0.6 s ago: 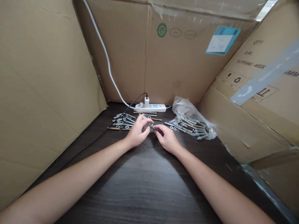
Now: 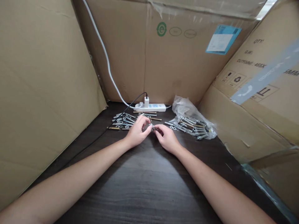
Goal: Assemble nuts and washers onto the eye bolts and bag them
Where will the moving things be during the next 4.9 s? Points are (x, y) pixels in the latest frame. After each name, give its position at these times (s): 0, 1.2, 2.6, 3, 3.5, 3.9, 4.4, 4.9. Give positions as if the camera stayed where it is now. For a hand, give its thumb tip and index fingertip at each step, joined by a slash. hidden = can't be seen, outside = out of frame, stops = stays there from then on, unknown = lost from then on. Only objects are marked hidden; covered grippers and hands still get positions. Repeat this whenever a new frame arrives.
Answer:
silver sleeve bolt with nut: (153, 128) (153, 127) (153, 127) (154, 127) (157, 129) (159, 129) stops

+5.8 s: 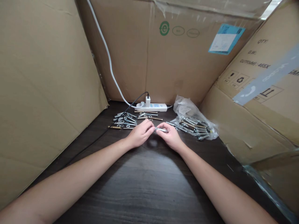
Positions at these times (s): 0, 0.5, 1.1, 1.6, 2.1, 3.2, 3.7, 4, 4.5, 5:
silver sleeve bolt with nut: (161, 130) (160, 130) (161, 130) (160, 129) (159, 130) (159, 129) (159, 130) (158, 130) (155, 129) (154, 130)
right hand: (156, 131)/(158, 131) (156, 131)/(158, 131) (157, 130)/(157, 132) (157, 130)/(157, 132) (157, 130)/(158, 132) (157, 129)/(158, 132) (157, 130)/(158, 132) (157, 130)/(158, 133) (156, 131)/(155, 133) (192, 117)/(190, 118)

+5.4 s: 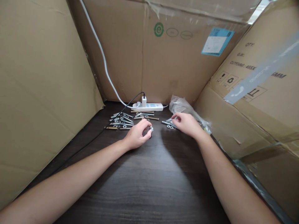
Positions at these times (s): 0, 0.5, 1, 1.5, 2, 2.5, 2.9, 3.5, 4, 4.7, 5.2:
silver sleeve bolt with nut: (151, 130) (152, 127) (185, 118) (185, 118) hidden hidden hidden hidden hidden hidden hidden
gold metal sleeve: (111, 128) (111, 128) (111, 128) (111, 128) (111, 128) hidden hidden hidden (119, 130) (121, 124) (129, 134)
long metal bolt: (125, 129) (125, 129) (125, 129) (125, 129) (125, 129) (125, 129) (125, 129) (125, 129) (128, 131) (128, 130) (130, 135)
left hand: (151, 131)/(151, 130) (151, 130)/(152, 128) (150, 132)/(153, 129) (149, 134)/(153, 132) (150, 138)/(153, 139) (120, 131)/(125, 127) (112, 131)/(116, 128) (117, 131)/(119, 132) (122, 132)/(122, 131) (125, 129)/(120, 123) (127, 134)/(130, 129)
right hand: (174, 122)/(172, 122) (153, 132)/(152, 132) (187, 119)/(186, 118) (188, 117)/(185, 116) (159, 130)/(157, 131) (155, 134)/(153, 134) (148, 131)/(145, 131) (136, 131)/(134, 131) (137, 130)/(136, 130) (135, 135)/(134, 134) (136, 136)/(134, 135)

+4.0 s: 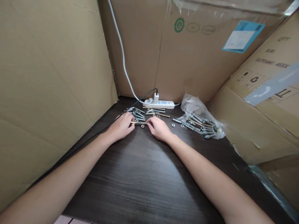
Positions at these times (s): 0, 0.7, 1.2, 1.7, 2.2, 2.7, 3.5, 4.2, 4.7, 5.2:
gold metal sleeve: (132, 123) (135, 116) (142, 127) (139, 126) (140, 120) (135, 115) (144, 140) (160, 124) (162, 126) (162, 127)
long metal bolt: (141, 123) (142, 122) (144, 127) (140, 126) (141, 120) (135, 115) (144, 141) (161, 123) (164, 125) (164, 126)
flat metal washer: (143, 126) (143, 126) (143, 126) (143, 126) (143, 126) hidden hidden (172, 125) (168, 126) (168, 129)
left hand: (134, 124)/(134, 124) (138, 121)/(134, 116) (139, 127)/(142, 122) (138, 128)/(137, 128) (139, 123)/(139, 123) (136, 118)/(137, 112) (148, 130)/(145, 132) (156, 123)/(157, 123) (159, 126)/(159, 126) (159, 127)/(160, 127)
right hand: (148, 124)/(147, 124) (147, 129)/(145, 127) (148, 130)/(146, 128) (150, 129)/(146, 129) (148, 125)/(144, 122) (146, 130)/(144, 129) (148, 125)/(145, 123) (173, 125)/(171, 123) (168, 129)/(166, 127) (172, 125)/(168, 136)

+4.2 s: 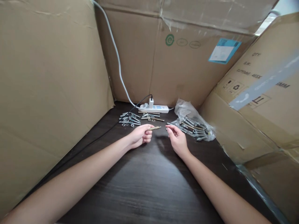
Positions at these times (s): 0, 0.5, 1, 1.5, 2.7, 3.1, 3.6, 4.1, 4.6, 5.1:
gold metal sleeve: (155, 128) (156, 131) (156, 132) (156, 132) stops
long metal bolt: (156, 128) (157, 131) (157, 132) (157, 132) (157, 134) stops
flat metal washer: (167, 129) (162, 131) (163, 133) (162, 133) (161, 135) stops
left hand: (152, 128)/(153, 128) (154, 131)/(154, 131) (154, 132)/(155, 132) stops
right hand: (167, 129)/(165, 127) (163, 133)/(161, 131) (166, 130)/(163, 139) (162, 136)/(162, 136) (164, 137)/(161, 136) (163, 138)/(163, 145) (164, 138)/(162, 138) (163, 138)/(163, 138) (163, 138)/(164, 143) (163, 138)/(164, 145)

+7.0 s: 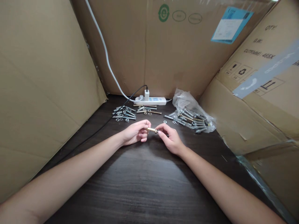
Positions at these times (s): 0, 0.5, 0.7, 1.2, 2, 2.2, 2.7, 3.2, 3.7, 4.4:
long metal bolt: (152, 130) (152, 130) (152, 131) (152, 132) (152, 130) (152, 130) (152, 129) (153, 129) (194, 106) (199, 114)
flat metal washer: (156, 131) hidden hidden hidden (157, 132) (157, 132) (169, 123) (181, 114) (193, 106) hidden
right hand: (159, 133)/(156, 132) (158, 133)/(157, 139) (158, 134)/(156, 135) (157, 136)/(156, 140) (158, 136)/(156, 130) (157, 137)/(155, 132) (156, 134)/(156, 131) (155, 133)/(157, 132) (190, 109)/(190, 106) (201, 115)/(199, 112)

